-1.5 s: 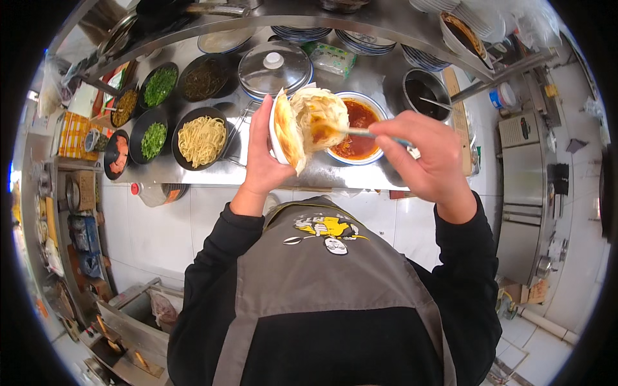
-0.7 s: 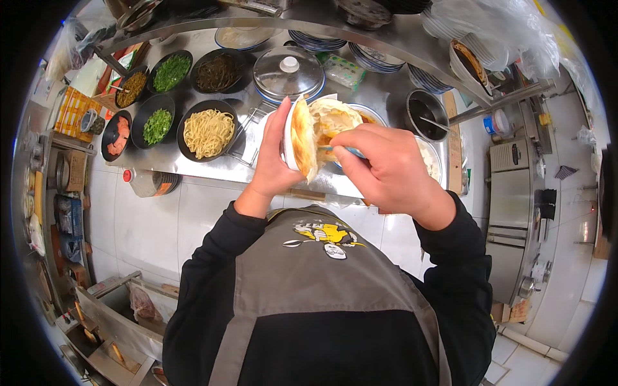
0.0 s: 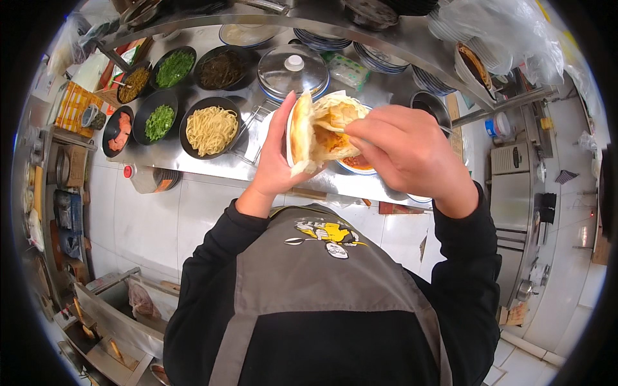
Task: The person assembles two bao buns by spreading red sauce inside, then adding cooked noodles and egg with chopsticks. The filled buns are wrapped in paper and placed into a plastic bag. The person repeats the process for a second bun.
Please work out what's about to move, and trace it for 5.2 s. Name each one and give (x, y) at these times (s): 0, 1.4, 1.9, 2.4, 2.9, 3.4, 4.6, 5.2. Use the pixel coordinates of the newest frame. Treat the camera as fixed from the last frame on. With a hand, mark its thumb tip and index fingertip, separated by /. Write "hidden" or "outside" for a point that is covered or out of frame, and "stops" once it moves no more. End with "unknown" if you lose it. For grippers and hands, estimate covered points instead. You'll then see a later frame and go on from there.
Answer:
split bun in white paper wrapper: (321, 130) (321, 124) (324, 124) (332, 130) (334, 134) (252, 158) (98, 343) (124, 378)
spoon with blue handle: (337, 129) (360, 120) (374, 110) (372, 141) (430, 135) (366, 158) hidden hidden
left hand: (323, 165)/(289, 93) (321, 158)/(286, 92) (323, 158)/(291, 92) (324, 159)/(299, 98) (329, 162)/(302, 102) (268, 187)/(217, 152) (100, 337)/(106, 356) (118, 368)/outside
right hand: (367, 141)/(360, 129) (375, 143)/(367, 132) (387, 137)/(383, 125) (404, 139)/(402, 132) (447, 141)/(443, 134) (364, 187)/(364, 161) (74, 250)/(75, 246) unknown

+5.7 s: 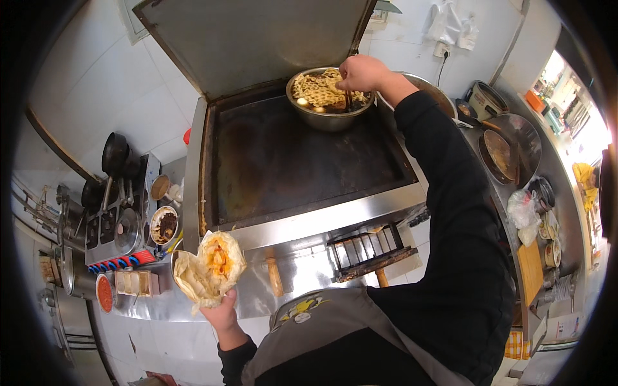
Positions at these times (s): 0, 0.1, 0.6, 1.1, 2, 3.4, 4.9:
split bun in white paper wrapper: (210, 269) (212, 267) (216, 255) (212, 258) (205, 261) (201, 265) (206, 262)
pair of long wooden chopsticks: (348, 94) (347, 94) (353, 92) (333, 50) (315, 73) (335, 78) (350, 89)
left hand: (231, 291)/(197, 271) (233, 287)/(200, 268) (233, 278)/(203, 257) (231, 283)/(197, 261) (224, 284)/(193, 265) (220, 288)/(189, 268) (225, 286)/(193, 265)
right hand: (340, 86)/(348, 81) (338, 89)/(347, 81) (350, 85)/(356, 78) (339, 30)/(343, 39) (309, 62)/(317, 60) (340, 66)/(341, 72) (345, 84)/(350, 81)

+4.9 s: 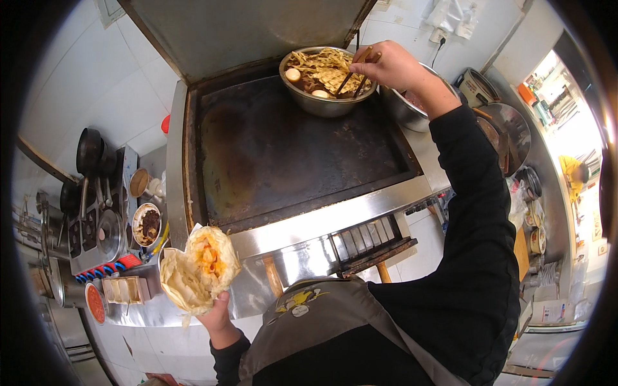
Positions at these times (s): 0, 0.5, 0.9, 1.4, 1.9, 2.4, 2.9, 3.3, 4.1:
pair of long wooden chopsticks: (356, 73) (350, 71) (345, 65) (345, 65) (353, 61) (366, 50) (348, 45) (358, 47) (341, 46)
right hand: (351, 67)/(355, 64) (342, 64)/(351, 66) (343, 55)/(350, 64) (352, 54)/(352, 60) (369, 47)/(366, 53) (383, 40)/(379, 45) (355, 32)/(355, 38) (370, 30)/(371, 38) (349, 28)/(349, 38)

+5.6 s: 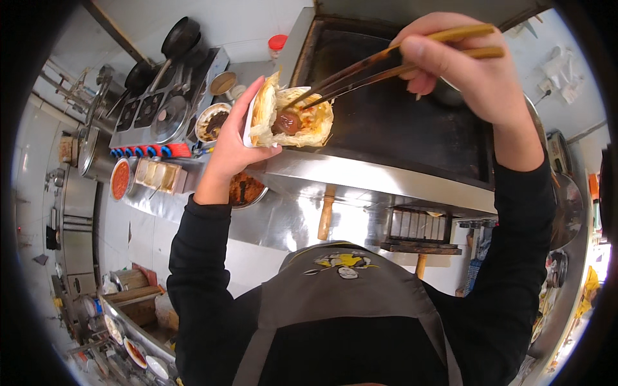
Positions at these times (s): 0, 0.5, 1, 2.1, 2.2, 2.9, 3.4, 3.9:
split bun in white paper wrapper: (289, 115) (251, 132) (253, 135) (256, 139) (256, 139) (257, 141) (257, 136) (247, 141)
pair of long wooden chopsticks: (391, 64) (312, 92) (313, 91) (276, 99) (277, 98) (315, 125) (316, 116) (319, 103)
brown braised egg: (287, 123) (243, 140) (241, 140) (246, 135) (247, 135) (261, 139) (260, 130) (246, 139)
left hand: (281, 149)/(262, 79) (249, 163)/(227, 103) (249, 164)/(234, 106) (253, 167)/(239, 108) (253, 167)/(239, 107) (255, 166)/(238, 108) (256, 163)/(236, 106) (241, 166)/(228, 113)
right hand: (411, 42)/(402, 43) (325, 64)/(323, 72) (321, 68)/(320, 71) (283, 87)/(302, 105) (272, 86)/(291, 104) (328, 107)/(327, 115) (326, 103)/(322, 108) (338, 79)/(332, 84)

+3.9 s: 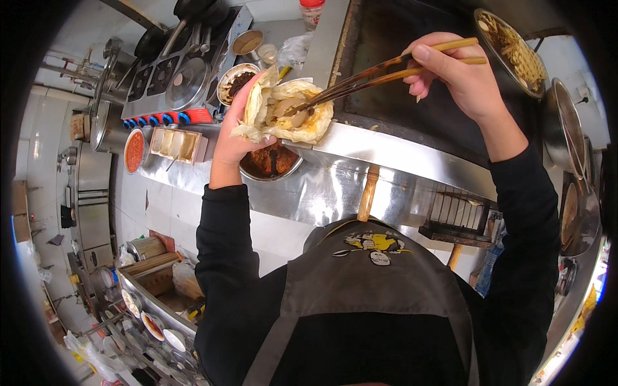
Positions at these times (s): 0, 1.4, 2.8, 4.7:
split bun in white paper wrapper: (285, 109) (289, 114) (293, 109) (271, 91)
pair of long wooden chopsticks: (386, 72) (371, 77) (364, 73) (552, 50)
brown braised egg: (291, 109) (284, 122) (296, 116) (282, 90)
left hand: (279, 139)/(261, 75) (283, 144)/(267, 75) (285, 138)/(261, 76) (264, 120)/(243, 83)
right hand: (414, 48)/(402, 51) (390, 62)/(379, 56) (359, 64)/(354, 60) (564, 48)/(558, 50)

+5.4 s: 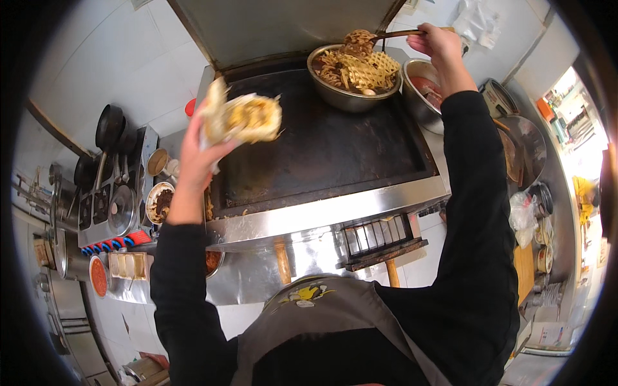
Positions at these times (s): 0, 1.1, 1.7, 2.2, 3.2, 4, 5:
split bun in white paper wrapper: (239, 116) (256, 98) (253, 99) (246, 101) (281, 84) (245, 120) (228, 220)
pair of long wooden chopsticks: (406, 33) (322, 20) (361, 34) (365, 36) (404, 32) (325, 52) (274, 152)
clump of brown cooked noodles: (358, 43) (248, 92) (253, 93) (246, 95) (287, 78) hidden hidden
clump of brown cooked noodles: hidden hidden hidden (329, 66) (347, 57) (237, 116) (235, 189)
left hand: (232, 146)/(213, 104) (253, 121)/(233, 83) (248, 125)/(227, 89) (242, 125)/(220, 91) (279, 103)/(259, 69) (238, 153)/(216, 112) (204, 246)/(215, 208)
right hand: (419, 24)/(417, 29) outside (369, 8)/(374, 20) (367, 18)/(371, 36) (415, 20)/(413, 27) (339, 20)/(338, 29) (285, 110)/(288, 117)

